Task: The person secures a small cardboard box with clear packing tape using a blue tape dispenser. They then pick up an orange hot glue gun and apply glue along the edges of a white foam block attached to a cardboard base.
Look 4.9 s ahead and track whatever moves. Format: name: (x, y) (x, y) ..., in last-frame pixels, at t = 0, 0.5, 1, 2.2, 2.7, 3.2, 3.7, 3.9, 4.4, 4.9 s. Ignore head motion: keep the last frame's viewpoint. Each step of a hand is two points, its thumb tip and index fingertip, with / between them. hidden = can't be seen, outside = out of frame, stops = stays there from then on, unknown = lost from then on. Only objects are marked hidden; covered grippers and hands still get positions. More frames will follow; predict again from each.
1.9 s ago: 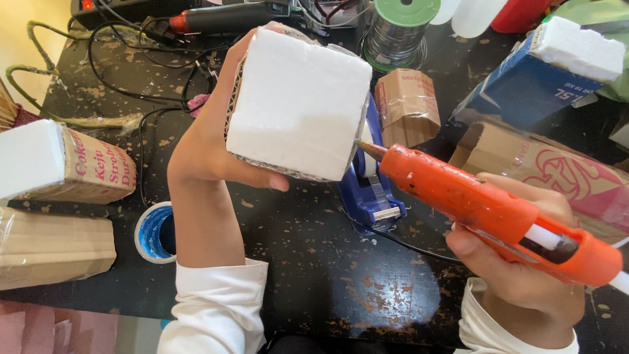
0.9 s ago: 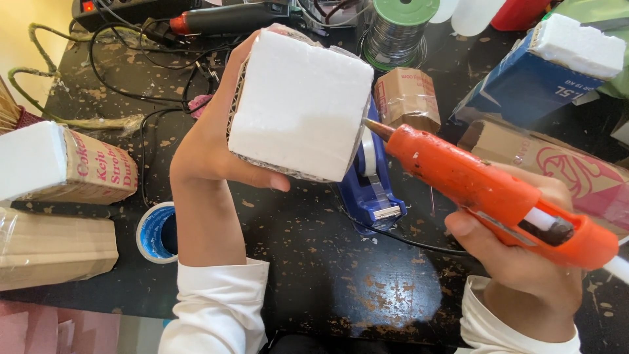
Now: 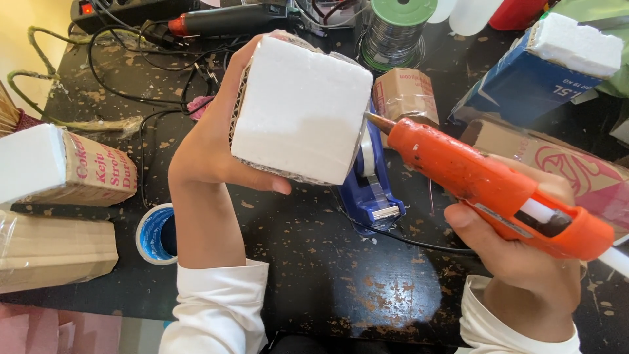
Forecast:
cardboard box with white foam end: (302, 109) (303, 111) (309, 112) (300, 122) (299, 124) (294, 124) (292, 148) (305, 150) (339, 155) (338, 155)
orange hot glue gun: (486, 185) (485, 184) (487, 169) (479, 167) (472, 165) (517, 171) (543, 175) (547, 184) (531, 196) (520, 198)
left hand: (282, 190)/(275, 38) (284, 190)/(279, 40) (291, 191)/(291, 38) (286, 198)/(288, 46) (284, 203)/(287, 47) (270, 203)/(277, 45) (258, 222)/(283, 61) (281, 220)/(288, 70) (329, 176)/(346, 108) (321, 179)/(345, 105)
right hand: (450, 209)/(462, 199) (449, 207)/(457, 198) (454, 194)/(448, 181) (455, 191)/(474, 203) (448, 186)/(465, 195) (491, 205)/(463, 187) (519, 215)/(486, 202) (539, 231)/(490, 206) (515, 241)/(479, 221) (502, 243)/(479, 238)

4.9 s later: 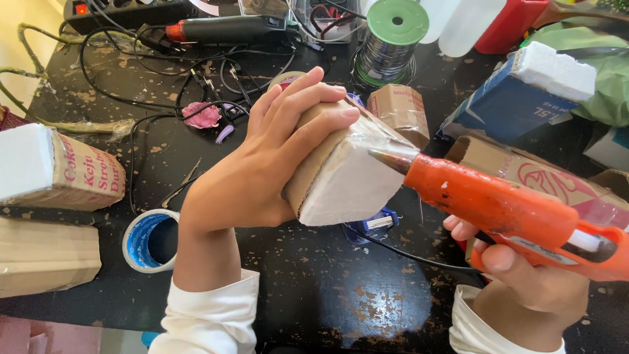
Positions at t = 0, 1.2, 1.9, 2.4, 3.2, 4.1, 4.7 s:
orange hot glue gun: (511, 210) (501, 204) (495, 215) (504, 211) (509, 214) (503, 216) (504, 213)
left hand: (322, 189)/(351, 118) (326, 192)/(360, 126) (328, 189)/(359, 124) (329, 199)/(356, 125) (327, 204)/(353, 125) (329, 203)/(352, 123) (326, 202)/(348, 120)
right hand: (496, 253)/(472, 248) (484, 237)/(464, 228) (464, 243)/(472, 220) (471, 239)/(466, 228) (476, 235)/(479, 237) (465, 240)/(474, 237) (469, 235)/(470, 236)

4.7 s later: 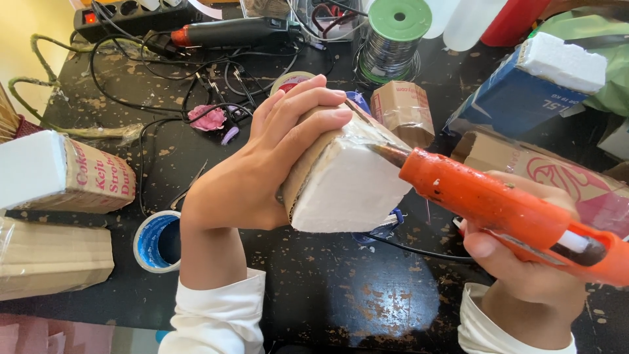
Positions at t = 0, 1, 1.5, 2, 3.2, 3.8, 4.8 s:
cardboard box with white foam end: (340, 169) (335, 168) (334, 166) (336, 169) (332, 167) (332, 169) (325, 167)
orange hot glue gun: (506, 209) (501, 219) (502, 216) (508, 217) (513, 220) (511, 225) (520, 220)
left hand: (326, 201)/(344, 119) (323, 201)/(338, 117) (323, 199)/(336, 115) (323, 203)/(337, 118) (320, 199)/(330, 116) (317, 201)/(331, 119) (317, 204)/(317, 120)
right hand: (470, 232)/(472, 233) (467, 254)/(457, 229) (463, 242)/(467, 234) (470, 241)/(483, 242) (470, 243)/(477, 239) (465, 249)/(489, 248) (474, 242)/(482, 237)

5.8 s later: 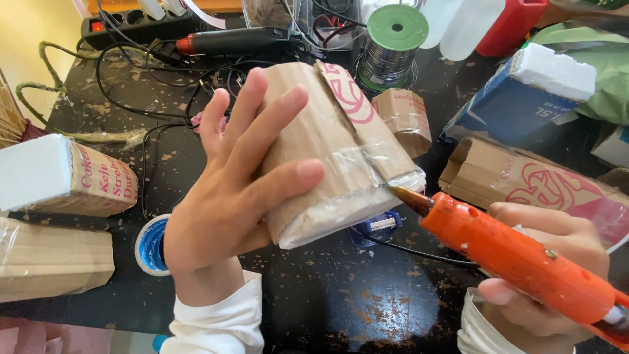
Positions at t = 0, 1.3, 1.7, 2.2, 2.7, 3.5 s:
orange hot glue gun: (524, 264) (548, 261) (545, 237) (540, 234) (529, 218) (529, 217)
left hand: (313, 201)/(318, 170) (331, 215)/(319, 169) (329, 201)/(319, 160) (329, 194)/(317, 150) (325, 184)/(315, 143) (325, 184)/(314, 143)
right hand: (483, 285)/(502, 268) (501, 281)/(511, 255) (502, 267)/(496, 248) (493, 254)/(509, 246) (488, 249)/(480, 221) (480, 234)/(499, 233)

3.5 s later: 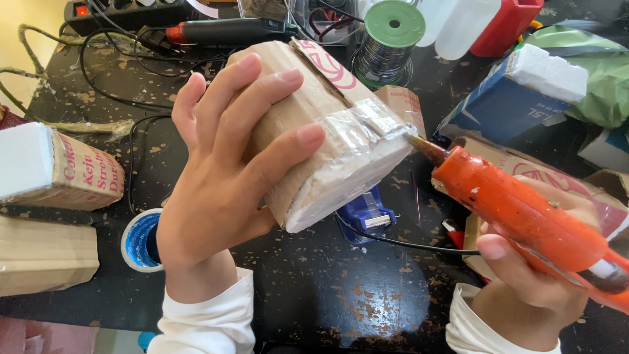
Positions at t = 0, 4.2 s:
orange hot glue gun: (527, 215) (508, 127)
right hand: (478, 232)/(497, 231) (457, 147)/(457, 102)

